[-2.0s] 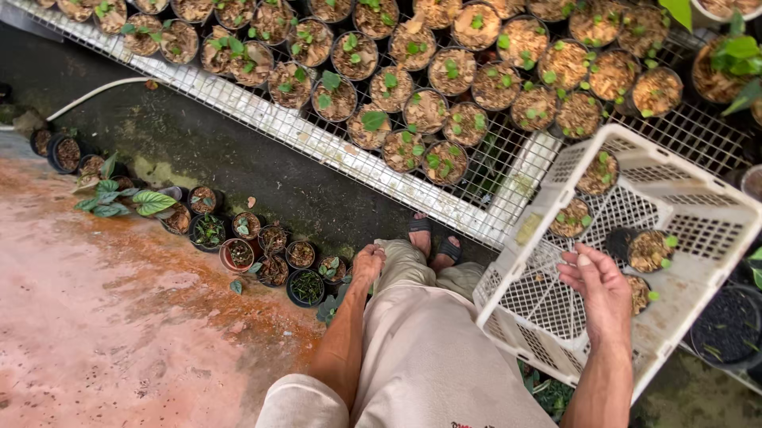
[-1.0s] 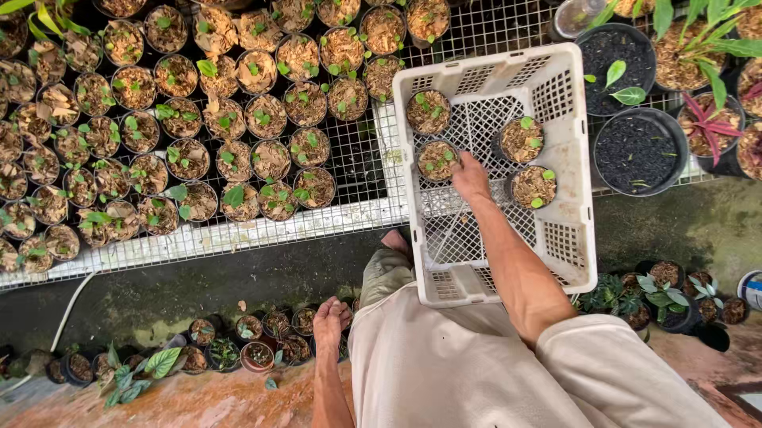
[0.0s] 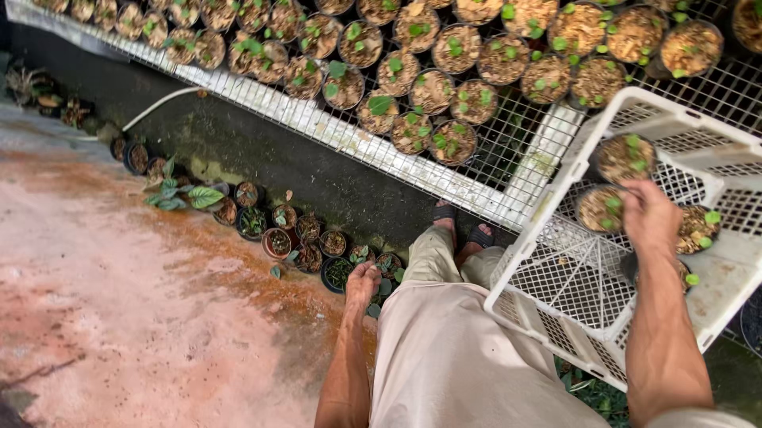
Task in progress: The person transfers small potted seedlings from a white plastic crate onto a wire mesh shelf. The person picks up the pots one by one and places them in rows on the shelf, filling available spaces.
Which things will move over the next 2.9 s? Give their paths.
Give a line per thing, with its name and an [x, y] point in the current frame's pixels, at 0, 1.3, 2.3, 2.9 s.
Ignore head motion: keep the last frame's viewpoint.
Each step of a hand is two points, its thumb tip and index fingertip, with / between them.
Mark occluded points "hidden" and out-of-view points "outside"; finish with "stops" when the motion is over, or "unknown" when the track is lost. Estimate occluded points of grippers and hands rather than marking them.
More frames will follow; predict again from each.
small black pot with several green seedling leaves: [625, 158] [301, 148] [319, 127] [299, 116]
small black pot with wood chips and a tiny seedling: [601, 209] [279, 164] [335, 142] [333, 135]
left hand: [375, 267]/[374, 263] [267, 142]/[279, 133] [286, 122]/[291, 121] [286, 131]/[293, 125]
right hand: [627, 196]/[626, 190] [300, 158]/[282, 148] [353, 151]/[356, 141] [353, 139]/[360, 130]

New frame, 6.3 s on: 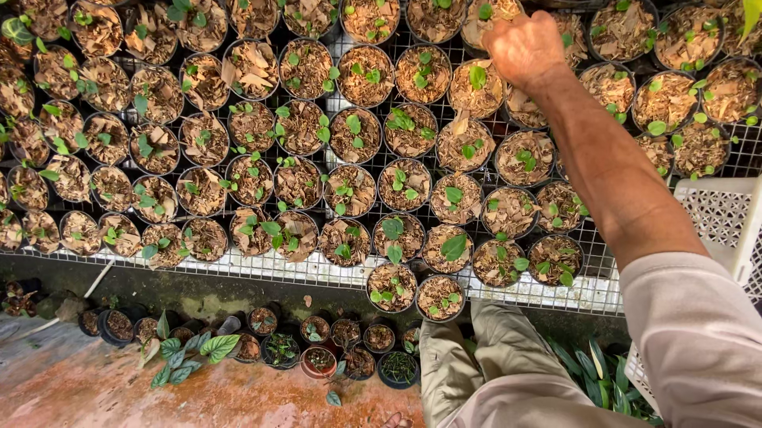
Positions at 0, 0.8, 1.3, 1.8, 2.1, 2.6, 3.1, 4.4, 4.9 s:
small black pot with wood chips and a tiny seedling: [439, 297] [439, 297] [439, 297] [439, 297] [439, 297] [439, 297] [427, 297] [420, 302] [424, 307]
right hand: [511, 51]/[513, 44] [506, 58]/[507, 60] [506, 65]/[511, 78] [505, 60]/[513, 75] [500, 75]/[504, 78] [456, 114]/[453, 123] [464, 104]/[459, 109] [459, 188]/[471, 190] [448, 235]/[459, 238]

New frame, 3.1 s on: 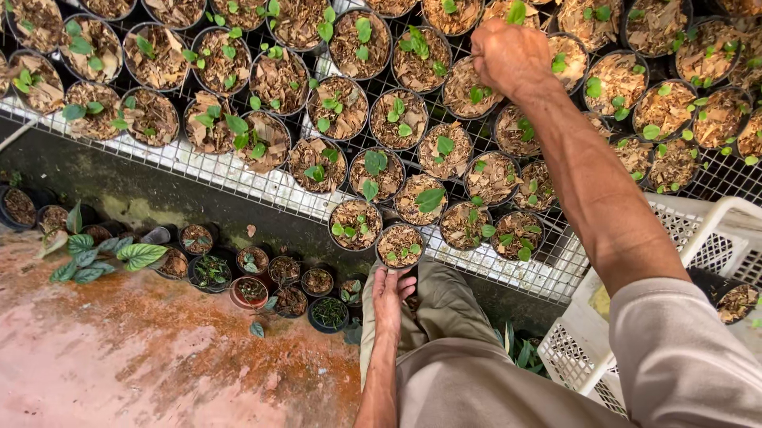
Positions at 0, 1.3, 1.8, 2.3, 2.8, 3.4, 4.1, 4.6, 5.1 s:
small black pot with several green seedling leaves: [355, 225] [355, 225] [355, 225] [355, 225] [355, 225] [355, 218] [471, 293] [563, 262] [576, 232]
small black pot with wood chips and a tiny seedling: [399, 245] [393, 246] [395, 251] [400, 264] [399, 259] [388, 265] [458, 338] [528, 295] [548, 270]
left hand: [392, 270]/[396, 261] [381, 264]/[364, 246] [380, 266]/[370, 249] [382, 277]/[385, 269] [382, 275]/[383, 259] [335, 235]/[326, 221] [426, 269]/[421, 251] [456, 230]/[438, 213] [460, 231]/[442, 214]
right hand: [494, 50]/[486, 56] [466, 138]/[476, 145] [437, 187]/[446, 194] [449, 174]/[452, 183] [428, 260]/[423, 245] [408, 264]/[380, 243] [479, 333]/[476, 320] [562, 303]/[566, 290] [578, 273]/[580, 259]

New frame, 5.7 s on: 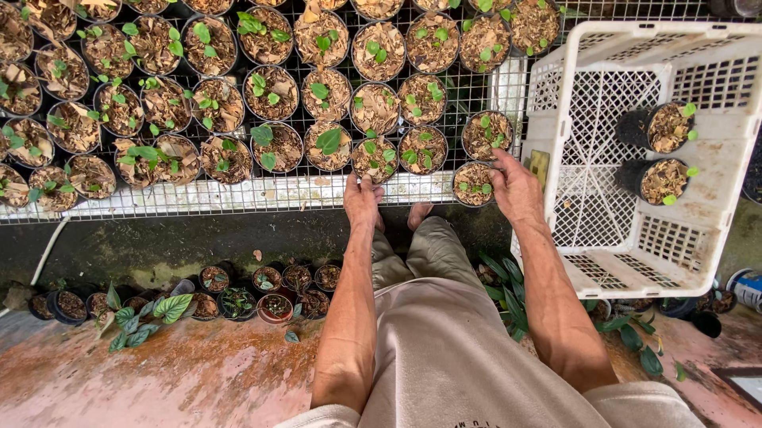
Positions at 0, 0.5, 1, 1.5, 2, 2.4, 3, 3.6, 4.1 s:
left hand: [366, 178]/[363, 170] [363, 178]/[356, 172] [339, 184]/[333, 179] [328, 182]/[318, 174] [312, 195]/[300, 187] [301, 219]/[294, 210] [299, 230]/[299, 223] [306, 231]/[307, 224] [284, 243]/[286, 234]
right hand: [494, 175]/[492, 152] [492, 181]/[495, 156] [492, 186]/[494, 162] [468, 192]/[468, 175] [370, 220]/[369, 209] [351, 226]/[349, 216] [362, 206]/[368, 202] [375, 185]/[387, 184] [353, 204]/[359, 202]

